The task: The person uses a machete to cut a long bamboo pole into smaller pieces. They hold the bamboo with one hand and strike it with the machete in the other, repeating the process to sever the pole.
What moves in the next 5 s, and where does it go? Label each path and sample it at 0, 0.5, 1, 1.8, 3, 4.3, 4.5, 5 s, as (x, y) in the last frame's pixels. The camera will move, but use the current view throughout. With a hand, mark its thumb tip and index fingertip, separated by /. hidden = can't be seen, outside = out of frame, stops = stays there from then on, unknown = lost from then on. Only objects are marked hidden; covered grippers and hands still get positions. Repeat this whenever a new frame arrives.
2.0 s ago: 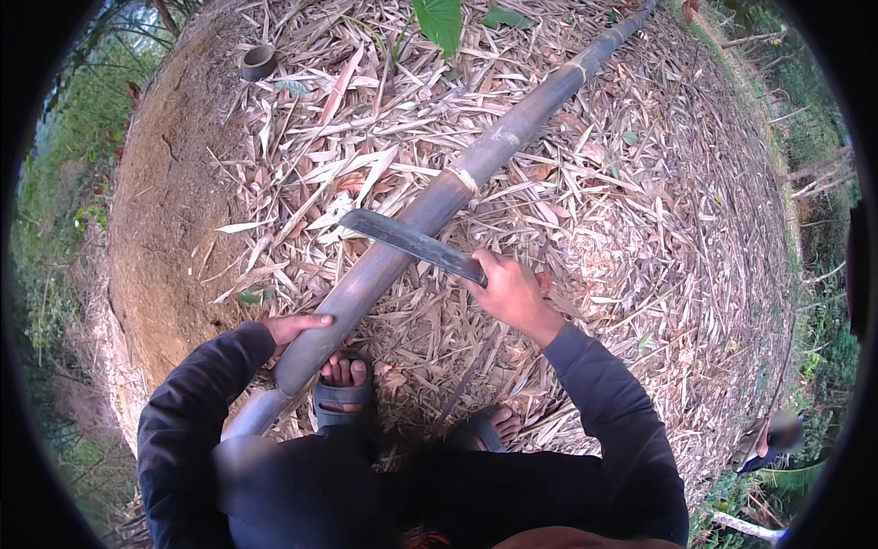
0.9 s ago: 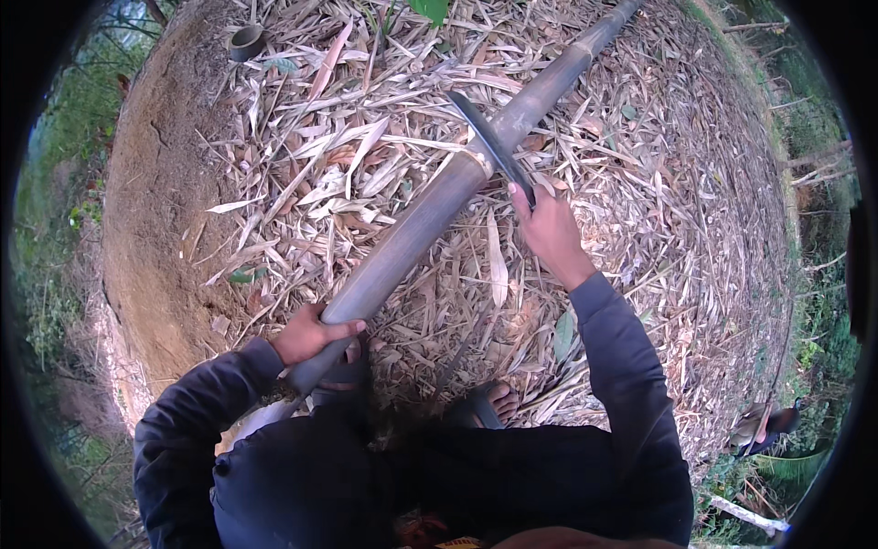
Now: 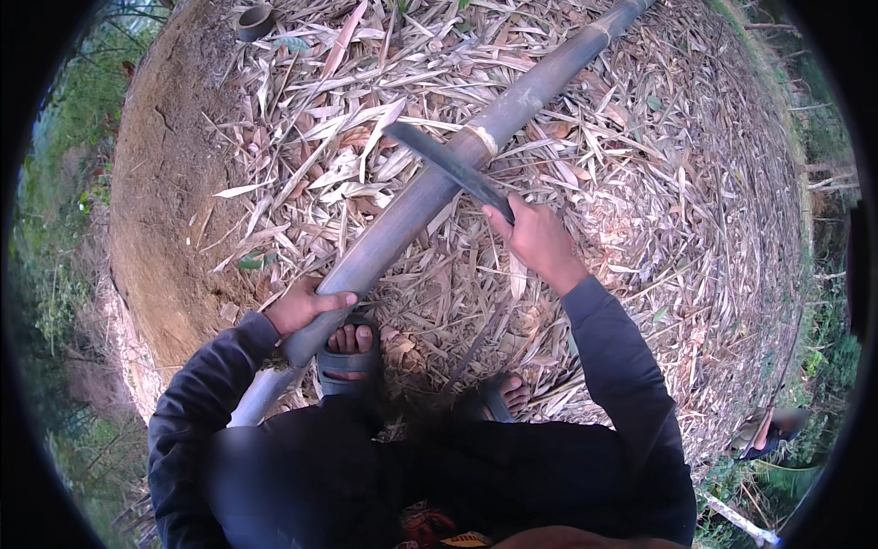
long bamboo pole: (409, 213) (416, 197) (411, 201) (415, 215) (418, 200) (419, 189) (415, 191) (373, 187)
machete with reddish handle: (460, 173) (484, 152) (484, 174) (459, 202) (487, 173) (524, 143) (544, 139) (536, 174)
left hand: (352, 296)/(340, 292) (347, 316)/(328, 296) (357, 305)/(319, 283) (364, 307)/(320, 296) (361, 306)/(320, 291) (356, 301)/(323, 283) (348, 298)/(322, 281) (166, 286)/(165, 284)
right hand: (493, 203)/(516, 207) (499, 200)/(524, 207) (502, 215)/(526, 220) (501, 216)/(525, 217) (519, 192)/(539, 207) (526, 185)/(537, 194) (534, 179)/(541, 197) (540, 207)/(552, 216)

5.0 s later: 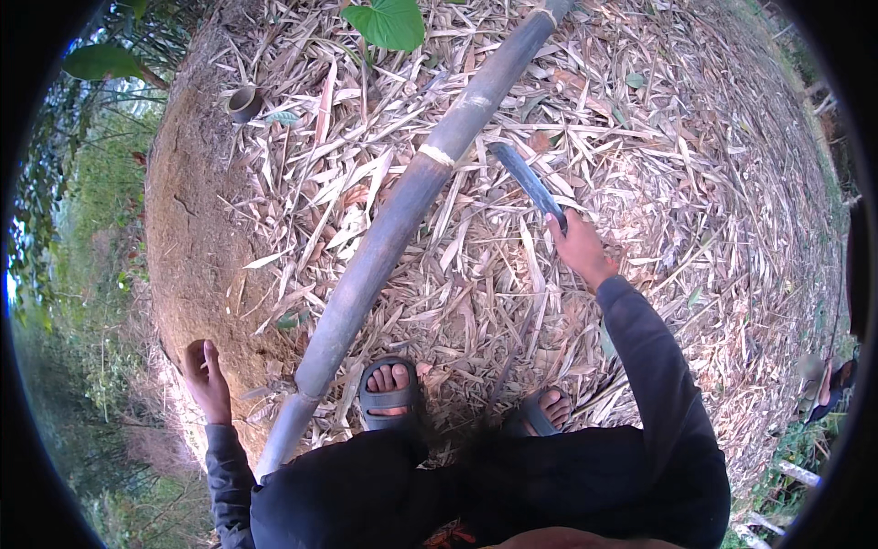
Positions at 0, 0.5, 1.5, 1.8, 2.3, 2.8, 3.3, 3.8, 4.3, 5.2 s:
long bamboo pole: (388, 233) (400, 238) (394, 255) (382, 284) (378, 314) (398, 282) (392, 109) (380, 140) (370, 143) (417, 166)
machete with reddish handle: (534, 188) (532, 192) (532, 194) (533, 198) (495, 232) (495, 232) (495, 232) (492, 215) (477, 211) (250, 270)
left hand: (214, 348)/(212, 347) (306, 431)/(282, 417) (328, 374)/(288, 359) (308, 454)/(259, 437) (306, 460)/(277, 442) (299, 456)/(265, 433) (291, 284)/(256, 266) (294, 307)/(257, 290) (273, 352)/(246, 327) (313, 373)/(282, 359)
right hand: (549, 218)/(565, 223) (545, 224)/(566, 224) (552, 222)/(571, 221) (557, 214)/(583, 192) (455, 203)/(464, 207) (423, 158)/(443, 160) (531, 131)/(544, 117) (569, 245)/(588, 209) (583, 237)/(600, 197) (428, 245)/(439, 207)

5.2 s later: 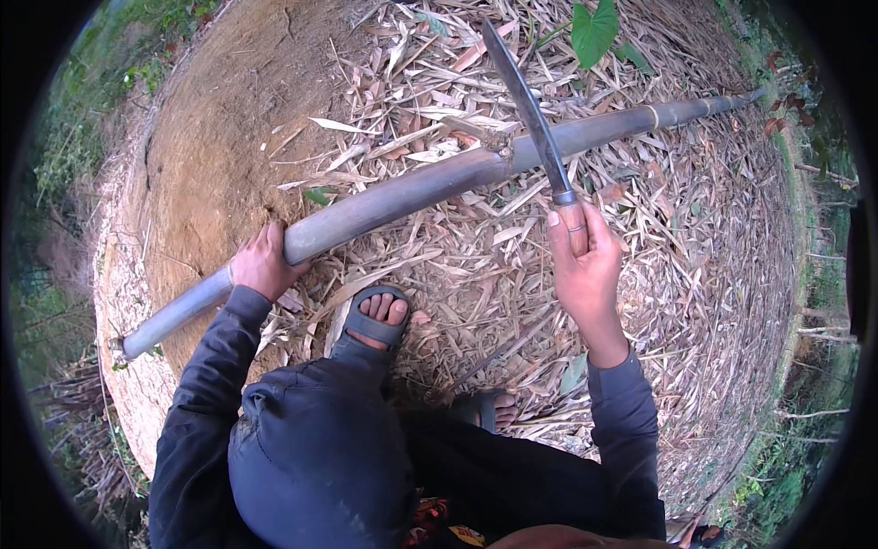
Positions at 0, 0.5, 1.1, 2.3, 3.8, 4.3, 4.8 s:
long bamboo pole: (532, 150) (536, 152) (540, 151) (578, 153) (747, 312) stops
machete with reddish handle: (539, 133) (505, 178) (668, 149) (536, 163) hidden (505, 157) hidden
left hand: (305, 262)/(282, 230) (307, 264)/(284, 233) (308, 271)/(285, 233) (285, 294)/(263, 237) (323, 357)/(265, 324) (328, 341)/(276, 310) (332, 338)/(281, 306)
right hand: (558, 219)/(574, 198) (529, 230)/(544, 231) (577, 238)/(586, 225) (530, 213)/(542, 218) unknown

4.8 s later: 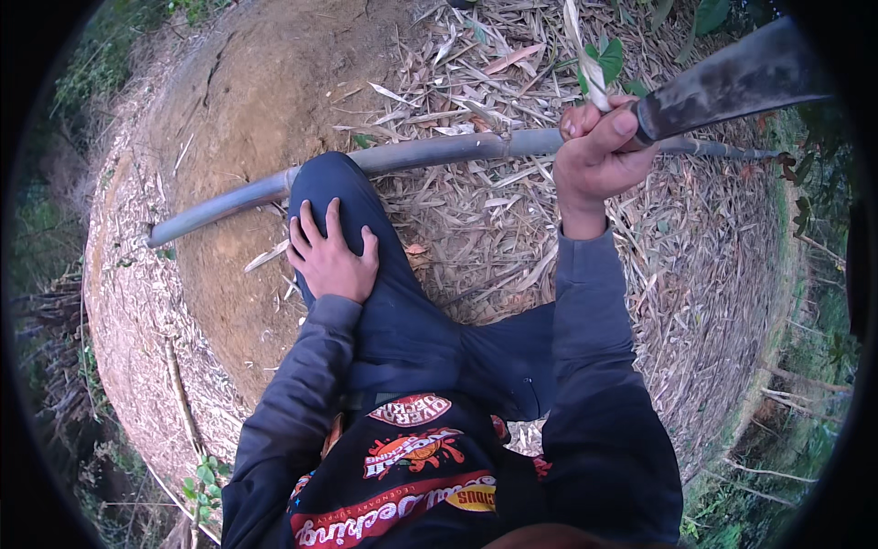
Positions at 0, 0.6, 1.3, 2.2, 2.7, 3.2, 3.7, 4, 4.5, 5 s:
machete with reddish handle: (713, 91) (519, 126) (520, 112) (515, 141) (524, 132) (506, 46) (503, 120) (504, 117) (506, 132) (466, 128)
left hand: (368, 228)/(340, 196) (372, 218)/(342, 189) (376, 219)/(343, 191) (372, 217)/(345, 183) (373, 220)/(346, 188) (364, 221)/(339, 190) (361, 222)/(336, 192) (364, 220)/(340, 189) (352, 232)/(331, 197) (410, 285)/(386, 251)
right hand: (597, 114)/(595, 110) (521, 154)/(529, 167) (530, 133)/(539, 153) (514, 175)/(525, 184) (525, 150)/(536, 155) (521, 93)/(533, 110) (511, 148)/(522, 161) (511, 140)/(524, 152) (500, 172)/(516, 170) (452, 173)/(464, 171)

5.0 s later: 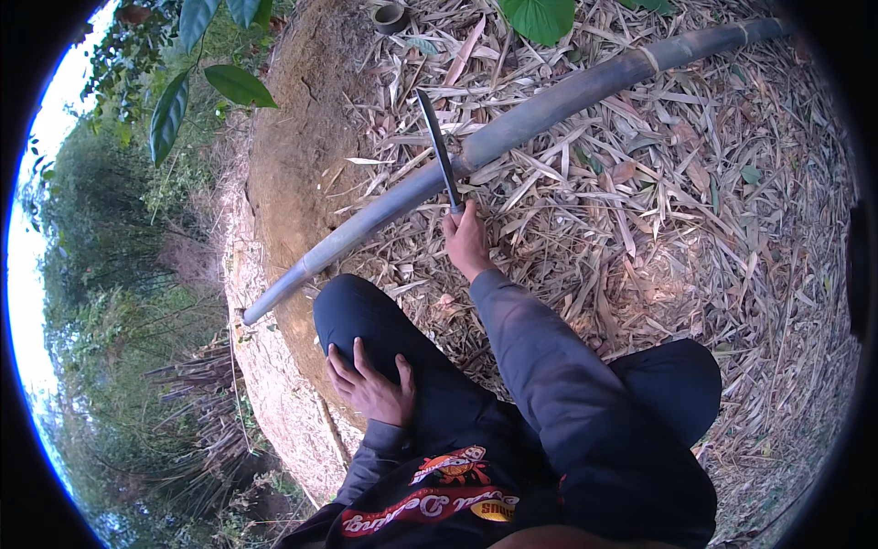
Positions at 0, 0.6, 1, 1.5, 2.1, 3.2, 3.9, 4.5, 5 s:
machete with reddish handle: (443, 162) (537, 100) (490, 159) (516, 142) (590, 112) (465, 181) (604, 123) (608, 174) (475, 177)
left hand: (393, 358)/(352, 338) (514, 252)/(501, 241) (626, 302)/(616, 288) (619, 255)/(607, 249) (671, 299)/(663, 279) (641, 353)/(640, 346) (642, 377)/(637, 349) (650, 400)/(642, 366) (649, 393)/(646, 358)
right hand: (448, 215)/(463, 207) (548, 132)/(547, 151) (503, 197)/(510, 216) (528, 170)/(527, 195) (564, 135)/(542, 152) (517, 191)/(507, 213) (595, 140)/(570, 164) (568, 181)/(541, 194) (518, 184)/(506, 203)

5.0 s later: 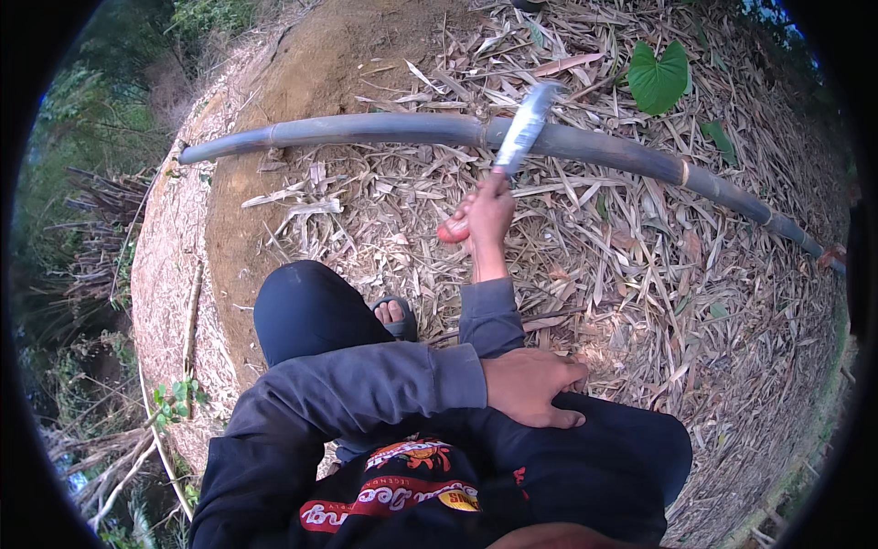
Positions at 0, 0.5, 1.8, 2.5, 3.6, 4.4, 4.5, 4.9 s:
machete with reddish handle: (513, 147) (465, 141) (657, 217) (442, 155) (449, 154) (645, 181) (584, 179) (532, 129)
left hand: (574, 423)/(580, 389) (570, 424)/(580, 387) (574, 404)/(591, 362) (575, 405)/(574, 374) (568, 397)/(570, 368) (566, 408)/(567, 380) (569, 415)/(572, 387) (563, 395)/(565, 366)
right hand: (546, 177)/(523, 185) (525, 176)/(503, 188) (591, 182)/(566, 188) (445, 183)/(440, 207) (449, 182)/(463, 197) (619, 176)/(590, 181) (555, 178)/(526, 186) (527, 152)/(510, 170)

